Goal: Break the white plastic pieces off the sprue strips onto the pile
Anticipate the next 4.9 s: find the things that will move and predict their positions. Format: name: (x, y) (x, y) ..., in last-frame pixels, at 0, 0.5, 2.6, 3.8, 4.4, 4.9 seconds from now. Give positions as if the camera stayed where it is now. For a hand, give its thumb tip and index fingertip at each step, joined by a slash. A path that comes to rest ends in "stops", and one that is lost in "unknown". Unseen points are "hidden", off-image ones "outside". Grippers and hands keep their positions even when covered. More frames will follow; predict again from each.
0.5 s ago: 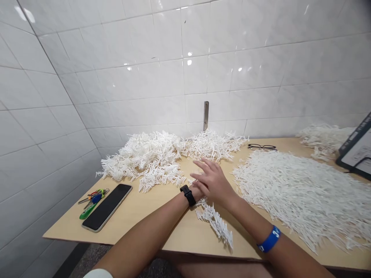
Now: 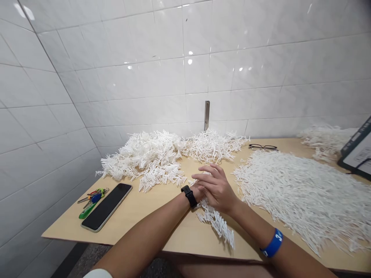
white plastic sprue strip: (211, 210) (210, 199) (217, 208) (196, 193) (189, 185) (207, 201)
right hand: (203, 184)/(194, 186) (229, 160)/(220, 158) (211, 166)/(208, 173) (218, 161)/(213, 171) (220, 163)/(215, 171) (217, 164)/(215, 160)

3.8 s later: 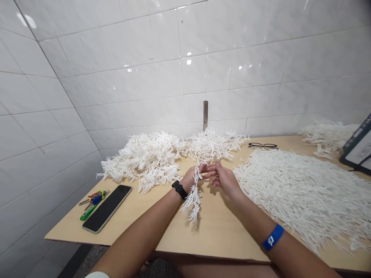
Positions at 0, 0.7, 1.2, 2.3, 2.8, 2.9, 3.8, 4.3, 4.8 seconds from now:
white plastic sprue strip: (194, 193) (188, 186) (205, 201) (208, 202) (210, 202) (209, 203) (210, 188) (209, 193) (207, 186)
left hand: (206, 163)/(212, 168) (194, 156)/(202, 160) (210, 173)/(217, 174) (211, 178)/(213, 181) (204, 185)/(212, 176) (206, 187)/(212, 173) (208, 170)/(209, 174) (210, 170)/(209, 176) (208, 168)/(205, 169)
right hand: (216, 161)/(212, 172) (217, 163)/(213, 171) (215, 164)/(214, 160) (238, 160)/(235, 165) (203, 182)/(204, 177) (204, 182)/(204, 183) (210, 173)/(215, 181) (209, 173)/(212, 183) (227, 174)/(225, 176)

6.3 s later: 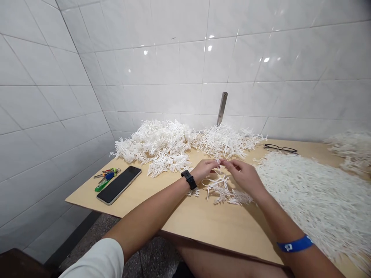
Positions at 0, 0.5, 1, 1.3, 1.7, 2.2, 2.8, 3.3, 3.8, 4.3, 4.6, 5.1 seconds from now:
white plastic sprue strip: (219, 185) (210, 180) (218, 178) (221, 185) (220, 189) (218, 182) (209, 180) (210, 179) (212, 175) (216, 169) (223, 174) (219, 169)
left hand: (222, 162)/(225, 165) (210, 154)/(212, 159) (215, 154)/(220, 157) (221, 159)/(226, 159) (225, 162)/(229, 165) (219, 157)/(225, 157) (210, 149)/(212, 155) (206, 145)/(209, 155) (206, 147)/(211, 145) (202, 143)/(204, 141) (221, 163)/(225, 170) (215, 153)/(219, 159)
right hand: (225, 163)/(227, 172) (219, 169)/(223, 180) (269, 161)/(266, 144) (229, 161)/(225, 162) (218, 169)/(218, 176) (220, 166)/(216, 168) (221, 167)/(215, 171) (228, 169)/(225, 172) (233, 159)/(227, 158) (231, 164)/(229, 167) (243, 157)/(242, 160) (240, 155)/(237, 150)

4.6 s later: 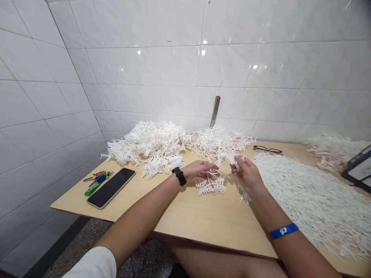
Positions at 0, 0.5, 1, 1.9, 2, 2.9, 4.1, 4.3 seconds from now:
white plastic sprue strip: (217, 175) (213, 170) (206, 170) (212, 167) (212, 167) (211, 170) stops
left hand: (215, 163)/(219, 170) (210, 155)/(213, 160) (209, 153)/(212, 155) (217, 163)/(216, 169) (216, 162)/(216, 167) (218, 162)/(221, 168) (216, 161)/(220, 168) (219, 164)/(222, 165)
right hand: (235, 157)/(235, 160) (233, 156)/(230, 151) (213, 167)/(214, 177) (215, 168)/(214, 172) (215, 168)/(213, 170) (213, 169)/(215, 174) (216, 165)/(213, 171) (217, 164)/(216, 170)

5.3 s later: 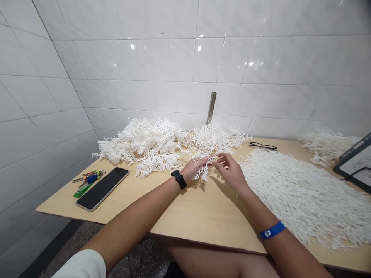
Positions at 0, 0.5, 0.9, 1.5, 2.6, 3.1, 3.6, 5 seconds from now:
left hand: (210, 157)/(215, 159) (213, 160)/(218, 163) (213, 159)/(216, 162) (209, 156)/(214, 160) (211, 157)/(216, 164) (205, 153)/(207, 161) (214, 160)/(216, 162) unknown
right hand: (214, 161)/(217, 157) (215, 162)/(216, 161) (214, 162)/(214, 158) (210, 167)/(214, 174) (212, 164)/(213, 175) (218, 167)/(221, 177) (213, 161)/(211, 168) (211, 164)/(214, 175)

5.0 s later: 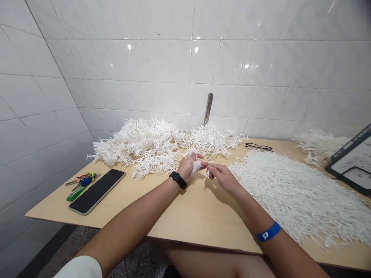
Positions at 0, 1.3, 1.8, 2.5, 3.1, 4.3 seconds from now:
white plastic sprue strip: hidden (202, 166) (201, 166) (202, 167) (196, 159) (193, 159)
right hand: (208, 165)/(211, 177) (207, 166)/(209, 175) (209, 166)/(214, 177) (209, 163)/(209, 173) (217, 172)/(214, 176) (213, 167)/(214, 176)

